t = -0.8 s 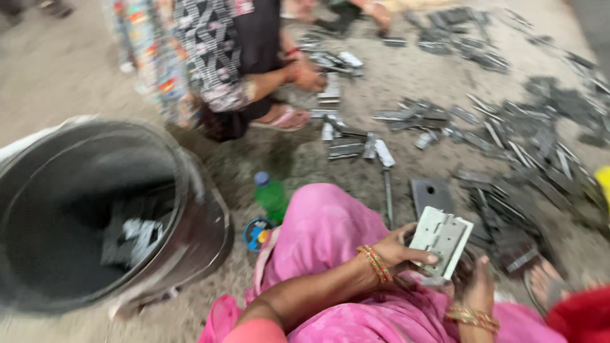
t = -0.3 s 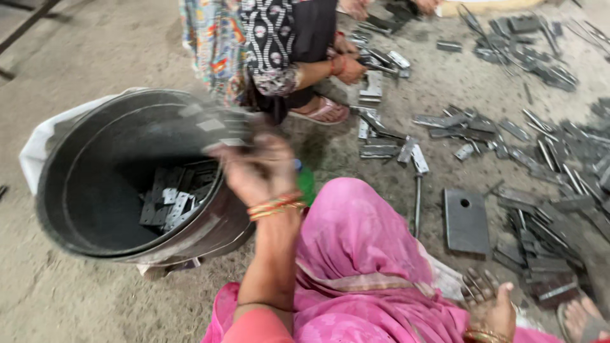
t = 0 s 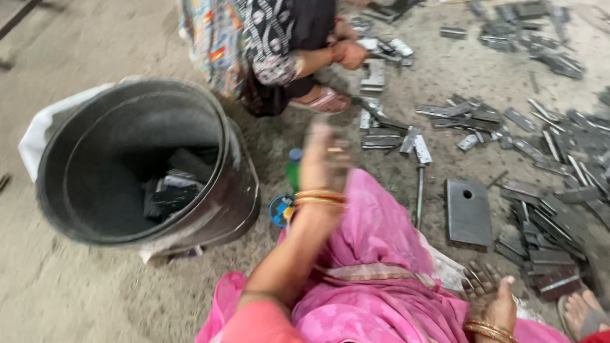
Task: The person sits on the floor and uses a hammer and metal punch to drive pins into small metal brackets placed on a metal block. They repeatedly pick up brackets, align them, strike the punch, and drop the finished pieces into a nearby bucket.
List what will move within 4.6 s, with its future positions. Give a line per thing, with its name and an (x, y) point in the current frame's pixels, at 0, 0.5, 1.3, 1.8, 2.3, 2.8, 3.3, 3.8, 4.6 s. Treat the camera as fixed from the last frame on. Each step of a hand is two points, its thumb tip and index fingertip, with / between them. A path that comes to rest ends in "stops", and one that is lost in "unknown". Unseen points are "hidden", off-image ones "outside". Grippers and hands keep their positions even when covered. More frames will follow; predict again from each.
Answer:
bunch of dark metal hinge leaves: (557, 281) (557, 281) (557, 281) (557, 281) (557, 281) (530, 272) (513, 266) (514, 257) (515, 256)
left hand: (320, 128)/(326, 127) (474, 179)/(470, 180) (456, 215)/(453, 219) (464, 222)/(461, 225) (468, 229)/(465, 232) stops
right hand: (513, 277)/(487, 265) (487, 281)/(469, 268) (537, 271)/(543, 278) (562, 262)/(589, 279) (534, 254)/(582, 267) (522, 253)/(561, 270) (507, 249)/(537, 264) (503, 244)/(531, 254) (492, 254)/(510, 245)

